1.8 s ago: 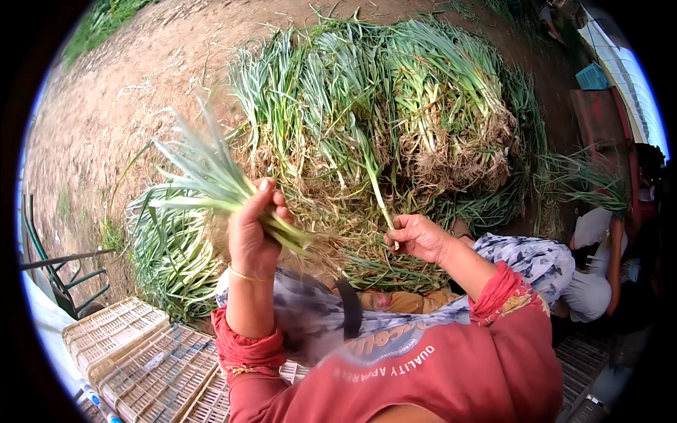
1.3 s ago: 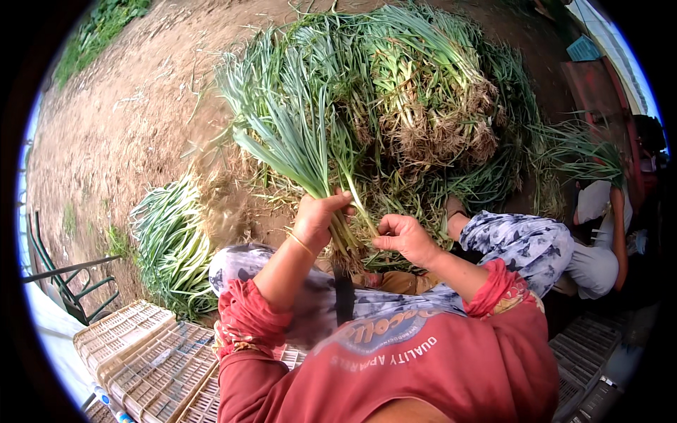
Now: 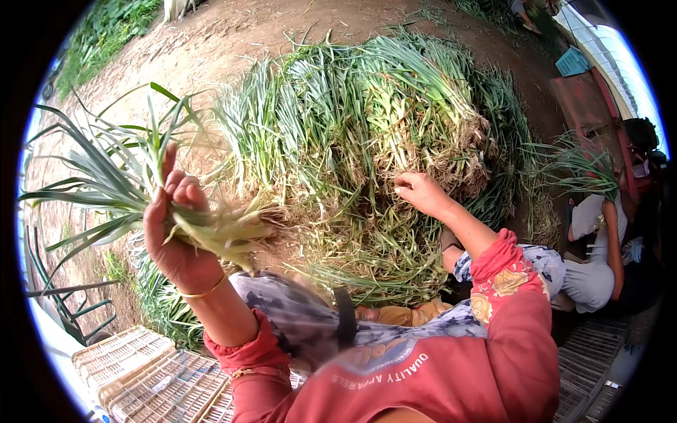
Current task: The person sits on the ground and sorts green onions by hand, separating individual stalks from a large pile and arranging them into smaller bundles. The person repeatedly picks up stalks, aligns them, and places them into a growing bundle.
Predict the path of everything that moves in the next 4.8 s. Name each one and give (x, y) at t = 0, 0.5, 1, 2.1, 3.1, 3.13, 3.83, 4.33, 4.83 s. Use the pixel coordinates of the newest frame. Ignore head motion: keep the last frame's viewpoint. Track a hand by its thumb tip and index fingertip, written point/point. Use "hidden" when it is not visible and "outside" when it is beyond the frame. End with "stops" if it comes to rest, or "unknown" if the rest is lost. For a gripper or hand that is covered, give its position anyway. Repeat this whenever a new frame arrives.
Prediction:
bundle of green onions: (148, 206) (206, 205) (208, 200) (306, 176) (245, 176) (239, 175) (257, 165) (307, 176) (294, 185)
clump of green onions with roots: (349, 137) (349, 137) (376, 112) (360, 152) (360, 152) (360, 152) hidden hidden hidden
green onion stalk: hidden hidden hidden (340, 184) (284, 186) (279, 183) hidden hidden hidden
green onion stalk: hidden hidden hidden hidden hidden hidden (378, 137) (343, 172) (322, 187)
left hand: (159, 196)/(175, 147) (214, 188)/(214, 181) (219, 187)/(220, 177) (338, 199)/(335, 196) (273, 173)/(274, 176) (274, 171)/(276, 174) (286, 179)/(282, 164) (337, 194)/(333, 190) (319, 190)/(318, 191)
right hand: (397, 190)/(398, 183) (318, 202)/(335, 167) (360, 146)/(364, 148) (346, 259)/(357, 253) (425, 256)/(420, 266) (420, 266)/(417, 266) (373, 174)/(376, 176) (343, 213)/(351, 211) (365, 240)/(364, 240)

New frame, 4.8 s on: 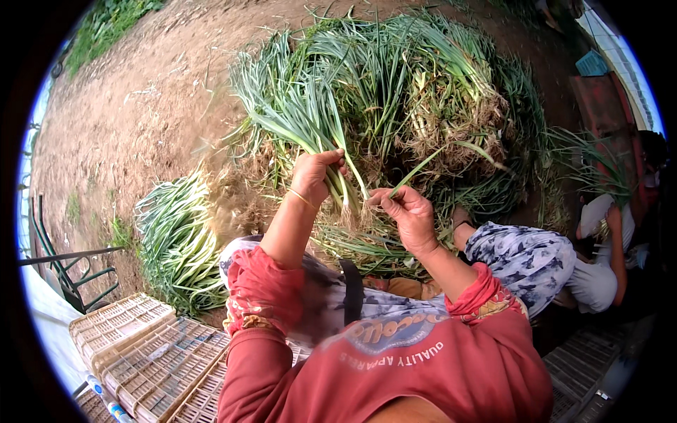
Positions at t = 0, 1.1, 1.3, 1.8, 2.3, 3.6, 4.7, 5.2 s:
bundle of green onions: (315, 143) (288, 135) (240, 126) (274, 130) (332, 144) (306, 132) (321, 131) (340, 140)
green onion stalk: hidden hidden (364, 99) (368, 100) (361, 139) (343, 138) hidden hidden
green onion stalk: hidden hidden hidden hidden hidden (389, 123) (358, 131) (365, 143)
left hand: (340, 149)/(339, 150) (296, 134)/(312, 133) (258, 124)/(269, 107) (300, 135)/(299, 129) (357, 166)/(357, 155) (333, 139)/(335, 137) (349, 153)/(345, 145) (360, 163)/(360, 153)
right hand: (385, 200)/(383, 200) (334, 196)/(332, 191) (359, 184)/(363, 185) (370, 148)/(373, 150) (353, 195)/(350, 195) (390, 229)/(393, 200) (351, 189)/(356, 189) (370, 157)/(366, 162)

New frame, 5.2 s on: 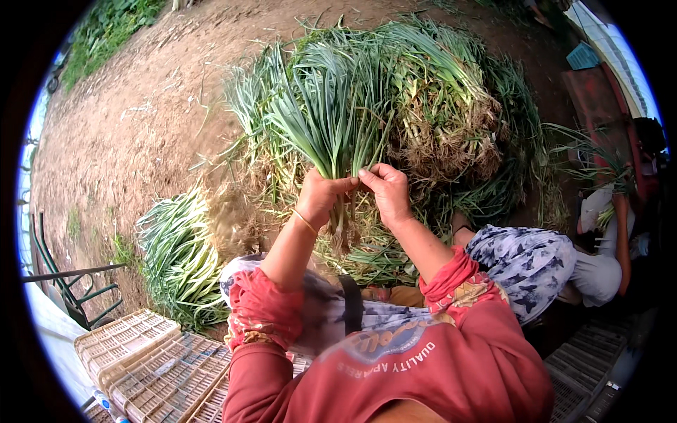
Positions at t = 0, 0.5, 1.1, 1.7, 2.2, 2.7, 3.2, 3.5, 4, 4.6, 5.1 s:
bundle of green onions: (332, 157) (295, 147) (316, 157) (253, 147) (278, 152) (330, 158) (301, 149) (325, 162) (319, 166) (299, 162) (278, 150)
green onion stalk: (357, 159) (320, 152) hidden hidden hidden hidden hidden hidden hidden hidden hidden
green onion stalk: hidden hidden hidden (380, 115) (376, 126) (357, 162) (331, 158) hidden hidden hidden hidden
left hand: (354, 177)/(353, 168) (322, 153)/(320, 151) (344, 183)/(339, 178) (263, 157)/(268, 148) (308, 158)/(306, 150) (354, 177)/(351, 172) (336, 159)/(334, 160) (344, 173)/(346, 172) (337, 180)/(336, 180) (312, 169)/(315, 173) (289, 155)/(300, 159)
right hand: (363, 171)/(360, 176) (405, 255)/(399, 249) (390, 183)/(391, 177) (405, 148)/(410, 152) (374, 167)/(372, 172) (360, 194)/(364, 204) (388, 251)/(388, 237) (360, 235)/(363, 231) (379, 141)/(382, 135) (386, 163)/(392, 164) (338, 150)/(334, 135)

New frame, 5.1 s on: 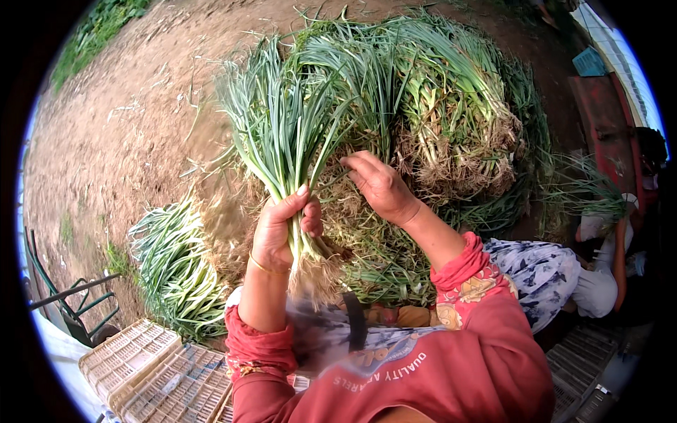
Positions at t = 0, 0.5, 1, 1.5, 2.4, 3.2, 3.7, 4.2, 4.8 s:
bundle of green onions: (286, 180) (266, 171) (239, 169) (292, 167) (310, 165) (316, 170) (225, 168) (262, 164) (342, 174)
green onion stalk: hidden (378, 130) (380, 124) (384, 148) (332, 182) (343, 174) hidden hidden hidden
green onion stalk: hidden hidden hidden hidden hidden hidden (382, 119) (400, 127) (377, 177)
left hand: (299, 188)/(312, 190) (282, 174)/(287, 178) (257, 161)/(259, 142) (325, 172)/(326, 169) (339, 189)/(340, 159) (342, 187)/(345, 174) (266, 163)/(269, 144) (298, 169)/(296, 154) (368, 194)/(370, 188)
right hand: (352, 175)/(349, 157) (396, 260)/(396, 257) (378, 163)/(381, 165) (389, 189)/(387, 195) (382, 220)/(373, 219) (365, 245)/(359, 241) (375, 165)/(380, 162) (403, 158)/(400, 161) (380, 234)/(379, 231)

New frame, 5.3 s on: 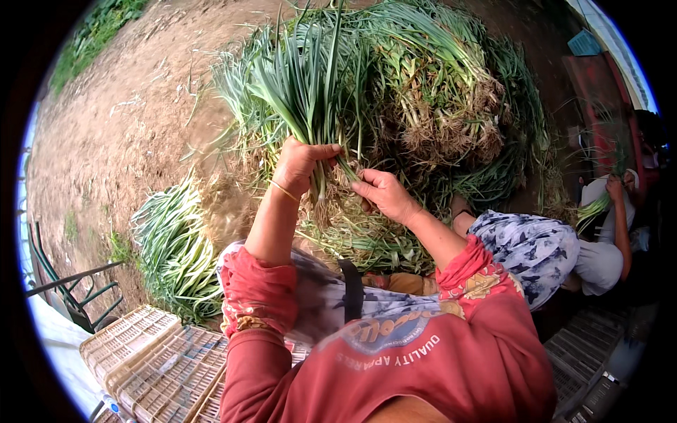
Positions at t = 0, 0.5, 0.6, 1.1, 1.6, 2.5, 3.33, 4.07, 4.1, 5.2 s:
bundle of green onions: (309, 127) (247, 123) (248, 124) (277, 126) (285, 126) (312, 151) (309, 149) (248, 144) (261, 145) (285, 140)
green onion stalk: (333, 143) (285, 141) (284, 145) (306, 145) (317, 146) (337, 156) hidden hidden hidden hidden
green onion stalk: hidden hidden hidden hidden hidden hidden (380, 93) (380, 113) (372, 119) (316, 153)
left hand: (337, 145)/(335, 139) (274, 127)/(277, 127) (277, 133)/(278, 129) (302, 142)/(302, 131) (312, 140)/(310, 127) (331, 169)/(336, 164) (332, 173)/(333, 168) (270, 140)/(274, 136) (281, 144)/(284, 139) (315, 148)/(314, 145)
right hand: (353, 188)/(353, 188) (410, 197)/(410, 195) (414, 195)/(411, 181) (373, 143)/(367, 142) (353, 159)/(348, 161) (347, 197)/(343, 202) (350, 138)/(346, 132) (382, 156)/(383, 161) (379, 158)/(379, 162) (362, 192)/(360, 199)

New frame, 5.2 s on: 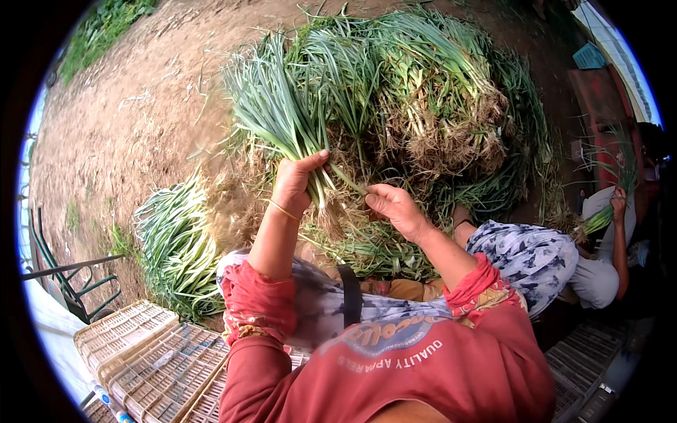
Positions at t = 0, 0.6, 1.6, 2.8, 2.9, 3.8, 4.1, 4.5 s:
bundle of green onions: (296, 143) (250, 134) (282, 140) (293, 147) (287, 146) (309, 142) (277, 135) (278, 134)
green onion stalk: (354, 106) (354, 106) (362, 123) hidden hidden hidden hidden hidden
green onion stalk: hidden hidden hidden (364, 132) (370, 133) (337, 143) (310, 150) (317, 151)
left hand: (325, 152)/(323, 149) (282, 134)/(275, 136) (308, 148)/(312, 143) (320, 159)/(319, 149) (315, 157)/(315, 149) (333, 157)/(332, 150) (297, 140)/(297, 138) (303, 137)/(304, 135)
right hand: (368, 197)/(366, 204) (343, 171)/(349, 172) (382, 173)/(379, 162) (354, 175)/(350, 181) (356, 176)/(355, 183) (369, 152)/(360, 154) (423, 185)/(414, 188) (427, 204)/(425, 184)

